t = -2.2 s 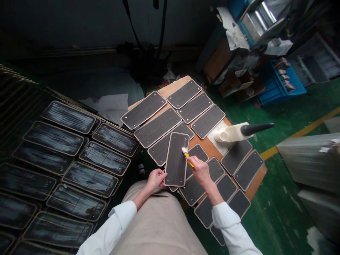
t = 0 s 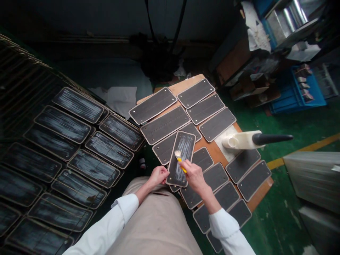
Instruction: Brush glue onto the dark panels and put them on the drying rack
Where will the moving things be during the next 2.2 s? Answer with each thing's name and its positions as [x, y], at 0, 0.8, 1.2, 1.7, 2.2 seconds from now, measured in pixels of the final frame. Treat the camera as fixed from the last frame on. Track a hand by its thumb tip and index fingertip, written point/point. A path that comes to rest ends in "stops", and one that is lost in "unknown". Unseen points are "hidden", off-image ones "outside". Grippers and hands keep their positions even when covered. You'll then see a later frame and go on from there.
yellow-handled glue brush: [181, 162] [177, 176] [184, 173] [184, 189] [199, 146]
right hand: [183, 167]/[179, 165] [180, 182]/[175, 180] [184, 173]/[182, 172] [187, 193]/[183, 192] [198, 150]/[196, 147]

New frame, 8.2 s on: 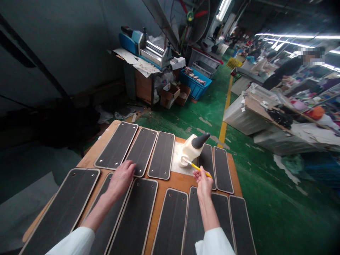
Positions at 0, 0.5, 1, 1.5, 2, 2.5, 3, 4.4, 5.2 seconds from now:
yellow-handled glue brush: [196, 167] [191, 164] [172, 142] [170, 138] [164, 177] [167, 140] [160, 169] [155, 160] [151, 137]
left hand: [133, 170]/[136, 166] [151, 179]/[154, 173] [149, 180]/[153, 172] [148, 180]/[153, 172] [149, 179]/[153, 172] [149, 179]/[153, 172] [148, 179]/[152, 172] [147, 178]/[150, 176] [139, 176]/[141, 172]
right hand: [201, 167]/[202, 170] [191, 164]/[193, 162] [172, 143]/[170, 141] [170, 139]/[169, 138] [167, 180]/[163, 179] [166, 140]/[164, 139] [161, 172]/[158, 172] [155, 162]/[153, 162] [151, 138]/[150, 137]

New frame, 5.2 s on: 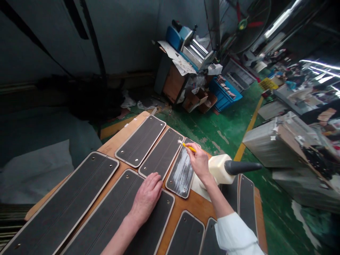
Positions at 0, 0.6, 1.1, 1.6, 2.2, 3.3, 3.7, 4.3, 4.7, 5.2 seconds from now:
yellow-handled glue brush: [187, 147] [161, 185] [171, 145] [172, 143] [163, 154] [169, 141] [158, 121] [144, 140] [148, 129] [143, 135]
left hand: [160, 188]/[163, 182] [149, 181]/[152, 175] [149, 181]/[151, 175] [148, 181]/[147, 177] [146, 181]/[144, 174] [135, 168]/[136, 162] [135, 167]/[135, 161] [134, 168]/[134, 163] stops
right hand: [188, 147]/[185, 145] [162, 189]/[158, 188] [170, 146]/[168, 145] [172, 144]/[169, 142] [162, 160]/[159, 159] [169, 141]/[168, 141] [157, 122]/[156, 121] [145, 140]/[144, 140] [146, 130]/[145, 130] [142, 137]/[142, 137]

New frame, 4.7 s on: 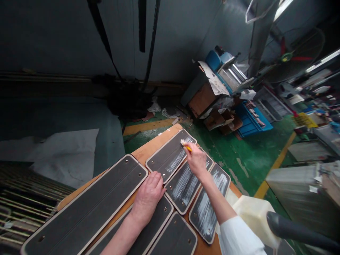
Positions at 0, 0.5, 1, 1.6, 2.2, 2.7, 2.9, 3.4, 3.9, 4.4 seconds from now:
yellow-handled glue brush: [187, 147] [184, 154] [179, 159] [175, 154] [195, 137] [204, 198] outside outside [226, 236] [237, 241]
short dark panel with beige trim: [209, 203] [209, 203] [209, 203] [209, 203] [209, 203] [209, 203] [209, 203] [209, 203] [209, 203] [216, 201]
left hand: [163, 185]/[164, 179] [163, 186]/[164, 180] [163, 187]/[163, 181] [162, 187]/[162, 181] [162, 187]/[162, 181] [165, 191]/[164, 184] [168, 201]/[168, 194] outside/[204, 245] [197, 254]/[201, 245] outside
right hand: [185, 147]/[183, 146] [184, 156]/[182, 155] [182, 154]/[179, 155] [174, 156]/[170, 154] [195, 137]/[194, 136] [211, 203]/[207, 198] outside outside outside/[215, 251] outside/[221, 253]

